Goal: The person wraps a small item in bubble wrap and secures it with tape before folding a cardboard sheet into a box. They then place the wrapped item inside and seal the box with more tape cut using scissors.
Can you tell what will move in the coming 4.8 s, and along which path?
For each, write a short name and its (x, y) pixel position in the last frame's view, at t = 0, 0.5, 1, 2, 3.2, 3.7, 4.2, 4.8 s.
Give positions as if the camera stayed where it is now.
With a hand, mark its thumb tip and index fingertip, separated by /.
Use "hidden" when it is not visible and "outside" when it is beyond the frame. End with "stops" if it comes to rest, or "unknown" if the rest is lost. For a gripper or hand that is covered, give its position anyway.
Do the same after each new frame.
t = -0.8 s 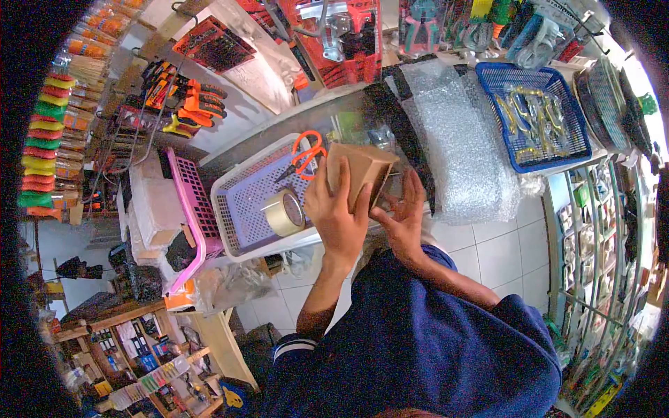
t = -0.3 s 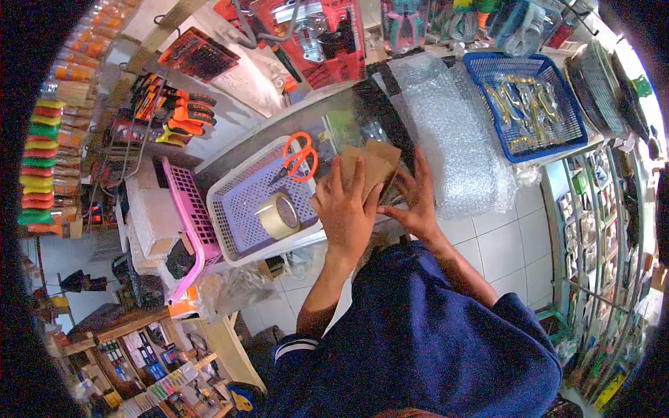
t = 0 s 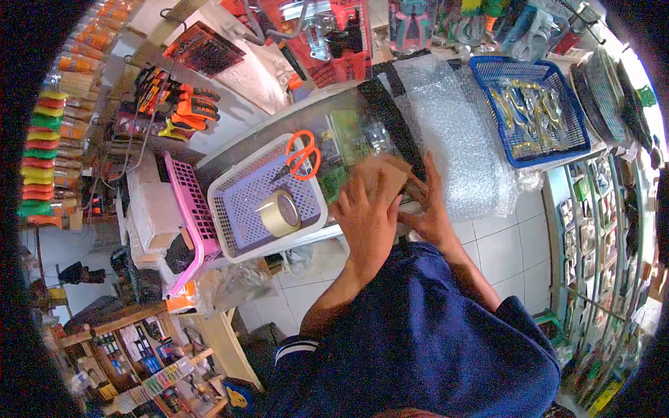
small brown cardboard box: (379, 185) (384, 188) (376, 198) (368, 197) (370, 192) (371, 192) (378, 195) (370, 196)
left hand: (395, 199)/(381, 168) (398, 207)/(389, 176) (382, 216)/(380, 181) (389, 213)/(374, 184) (387, 214)/(381, 181) (382, 210)/(382, 179) (378, 211)/(384, 180) (372, 225)/(301, 197)
right hand: (391, 214)/(425, 157) (405, 201)/(427, 154) (414, 176)/(409, 152) (399, 177)/(394, 154) (393, 184)/(386, 169) (391, 198)/(389, 176) (395, 196)/(392, 184) (465, 187)/(462, 159)

